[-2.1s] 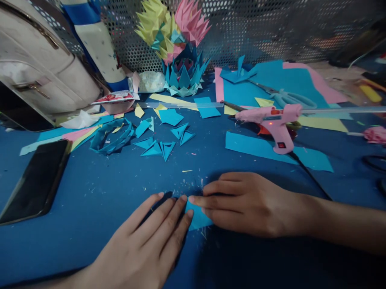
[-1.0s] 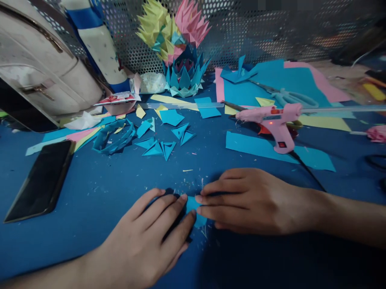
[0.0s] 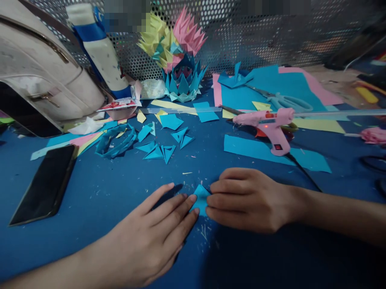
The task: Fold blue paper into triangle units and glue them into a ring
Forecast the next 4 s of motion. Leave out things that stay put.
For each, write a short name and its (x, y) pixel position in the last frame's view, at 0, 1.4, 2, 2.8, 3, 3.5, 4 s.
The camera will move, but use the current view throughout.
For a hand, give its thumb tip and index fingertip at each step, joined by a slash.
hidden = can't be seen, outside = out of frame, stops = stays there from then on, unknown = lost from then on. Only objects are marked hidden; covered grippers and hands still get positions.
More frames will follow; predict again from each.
left hand: (185, 245)/(201, 215) (189, 239)/(205, 214) (188, 242)/(203, 216) (184, 247)/(203, 223) (185, 247)/(205, 221) (187, 243)/(202, 217) (185, 241)/(201, 217)
right hand: (214, 215)/(211, 213) (206, 189)/(206, 192) (205, 188)/(204, 190) (205, 190)/(203, 190) (205, 191)/(203, 191) (205, 190)/(205, 192) (206, 189)/(207, 192)

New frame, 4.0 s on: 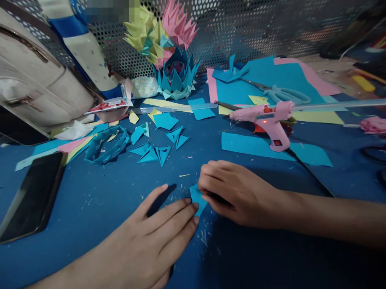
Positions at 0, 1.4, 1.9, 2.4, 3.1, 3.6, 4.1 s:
small blue folded paper piece: (198, 199) (200, 197) (199, 198) (197, 202) (199, 205) (203, 219) (203, 219)
left hand: (184, 250)/(200, 223) (189, 264)/(200, 234) (187, 259)/(203, 241) (184, 268)/(202, 241) (182, 276)/(210, 248) (192, 264)/(204, 231) (191, 252)/(195, 219)
right hand: (205, 192)/(206, 195) (217, 218)/(221, 220) (213, 223)/(198, 216) (205, 197)/(189, 186) (200, 199)/(197, 193) (201, 205)/(200, 203) (208, 207)/(206, 207)

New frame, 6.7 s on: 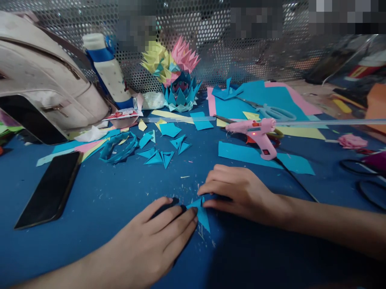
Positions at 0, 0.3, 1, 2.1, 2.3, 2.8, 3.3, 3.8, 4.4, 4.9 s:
left hand: (184, 249)/(197, 224) (185, 243)/(197, 222) (185, 244)/(196, 221) (181, 245)/(200, 219) (181, 245)/(201, 219) (180, 240)/(202, 222) (187, 240)/(213, 223) (200, 258)/(216, 227) (204, 264)/(213, 220) (204, 262)/(212, 224)
right hand: (205, 205)/(201, 194) (202, 202)/(203, 202) (208, 204)/(207, 203) (205, 216)/(196, 201) (204, 211)/(200, 201) (204, 197)/(203, 204) (210, 207)/(203, 204) (208, 204)/(210, 207) (204, 201)/(207, 204) (203, 201)/(207, 204)

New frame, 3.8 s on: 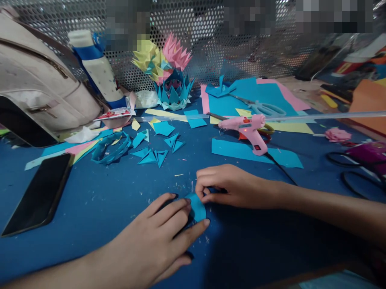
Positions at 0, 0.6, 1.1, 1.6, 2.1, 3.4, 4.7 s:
left hand: (193, 253)/(209, 222) (197, 258)/(206, 216) (197, 257)/(205, 219) (194, 256)/(206, 227) (193, 261)/(206, 218) (194, 257)/(204, 214) (192, 261)/(204, 223)
right hand: (201, 200)/(203, 203) (197, 197)/(201, 200) (196, 198)/(201, 200) (195, 198)/(202, 201) (205, 199)/(203, 202) (212, 212)/(208, 205) (198, 206)/(197, 204)

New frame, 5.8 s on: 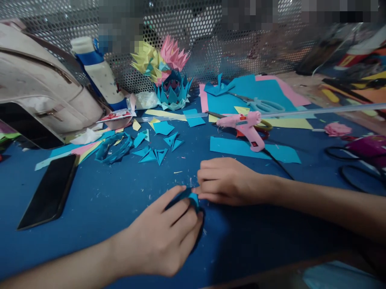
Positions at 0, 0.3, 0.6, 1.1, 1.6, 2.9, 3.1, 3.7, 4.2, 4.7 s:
small blue folded paper piece: (192, 198) (195, 196) (208, 210) (204, 211) (206, 212) (204, 207) stops
left hand: (196, 230)/(204, 216) (211, 233)/(211, 223) (207, 236)/(210, 228) (199, 207)/(199, 199) (196, 217)/(199, 211) (198, 244)/(197, 211) (199, 256)/(197, 211) (197, 258)/(197, 209) stops
right hand: (200, 196)/(203, 194) (199, 193)/(197, 187) (202, 201)/(209, 200) (201, 205)/(200, 199) (201, 206)/(213, 202) (205, 193)/(206, 192) (205, 191)/(206, 193) (205, 195)/(207, 194) (206, 190)/(210, 195) (204, 194)/(212, 198)

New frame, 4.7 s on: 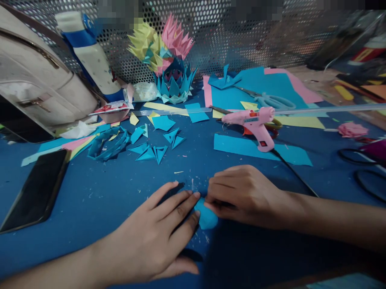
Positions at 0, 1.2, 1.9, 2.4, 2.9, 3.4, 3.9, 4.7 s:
left hand: (200, 275)/(199, 216) (199, 269)/(202, 217) (199, 273)/(200, 219) (199, 268)/(200, 221) (198, 268)/(206, 216) (198, 265)/(203, 221) (197, 259)/(204, 219) (199, 258)/(200, 212)
right hand: (208, 199)/(216, 204) (211, 208)/(218, 204) (212, 209)/(223, 204) (212, 208)/(216, 207) (213, 212)/(207, 204) (213, 210)/(204, 205) (223, 217)/(209, 206) (223, 217)/(208, 206)

